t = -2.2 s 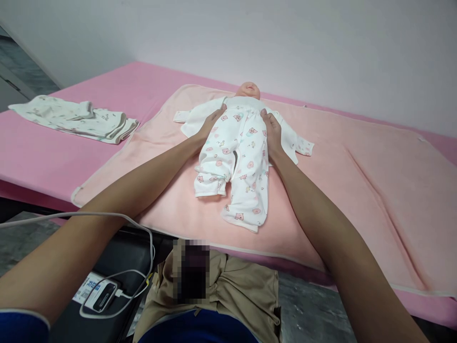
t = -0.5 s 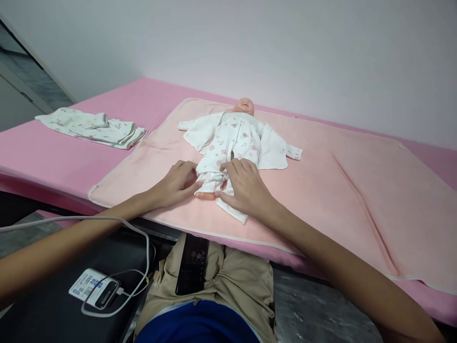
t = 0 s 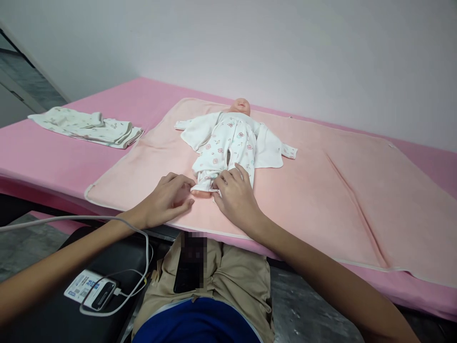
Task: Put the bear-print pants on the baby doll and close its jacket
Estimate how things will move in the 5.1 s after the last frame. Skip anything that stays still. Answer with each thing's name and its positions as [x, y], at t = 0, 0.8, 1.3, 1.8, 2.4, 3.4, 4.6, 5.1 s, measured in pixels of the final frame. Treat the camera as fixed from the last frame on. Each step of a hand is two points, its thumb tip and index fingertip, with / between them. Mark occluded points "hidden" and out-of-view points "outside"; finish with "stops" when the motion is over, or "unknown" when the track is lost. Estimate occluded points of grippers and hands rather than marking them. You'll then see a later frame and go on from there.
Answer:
white bear-print baby pants: [230, 154] [226, 157] [226, 161] [230, 160] [232, 160] [229, 165] stops
left hand: [194, 199]/[195, 187] [185, 196]/[179, 201] [181, 210]/[180, 211] [225, 213]/[225, 195] [228, 210]/[223, 197] [199, 155]/[199, 150] unknown
right hand: [216, 189]/[215, 189] [209, 196]/[211, 199] [213, 211]/[215, 212] [239, 213]/[246, 201] [251, 212]/[253, 216] [274, 185]/[271, 182] [249, 168]/[256, 169] [245, 168]/[245, 168]

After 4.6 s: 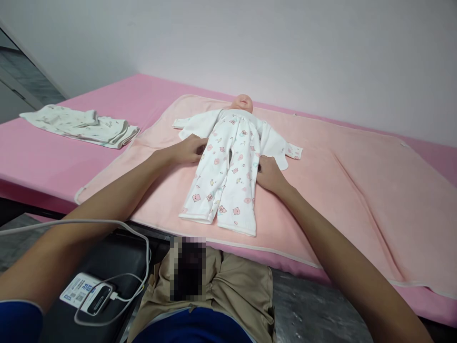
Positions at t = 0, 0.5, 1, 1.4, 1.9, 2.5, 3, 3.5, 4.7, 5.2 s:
white bear-print baby jacket: [237, 122] [237, 123] [236, 123] [236, 123] [236, 122] [238, 122] [240, 129] [236, 132] stops
right hand: [251, 169]/[258, 170] [247, 169]/[247, 168] [249, 171]/[253, 172] [253, 171]/[262, 172] [261, 162]/[268, 170] [278, 160]/[292, 160] [254, 125]/[260, 127] [261, 165]/[269, 168] [237, 126]/[241, 123] [239, 127]/[241, 125]

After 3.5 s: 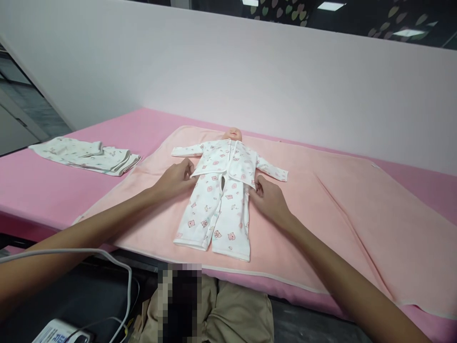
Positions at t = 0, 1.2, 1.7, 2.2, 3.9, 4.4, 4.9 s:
left hand: [200, 177]/[192, 174] [225, 158]/[225, 158] [227, 157]/[222, 155] [225, 157]/[221, 155] [230, 152]/[225, 148] [228, 149]/[226, 148] [228, 150]/[221, 145]
right hand: [251, 188]/[258, 191] [228, 155]/[232, 152] [231, 155]/[232, 154] [230, 155]/[231, 154] [232, 150]/[233, 145] [226, 143]/[233, 141] [228, 144]/[234, 140]

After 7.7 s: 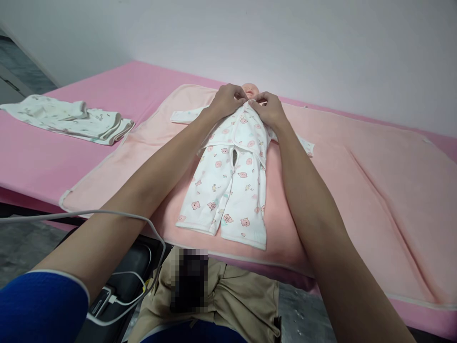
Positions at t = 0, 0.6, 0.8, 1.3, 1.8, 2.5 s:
left hand: [244, 102]/[245, 102] [246, 97]/[247, 98] [248, 95]/[246, 101] [249, 104]/[251, 101] [251, 95]/[253, 97] [252, 104]/[251, 100]

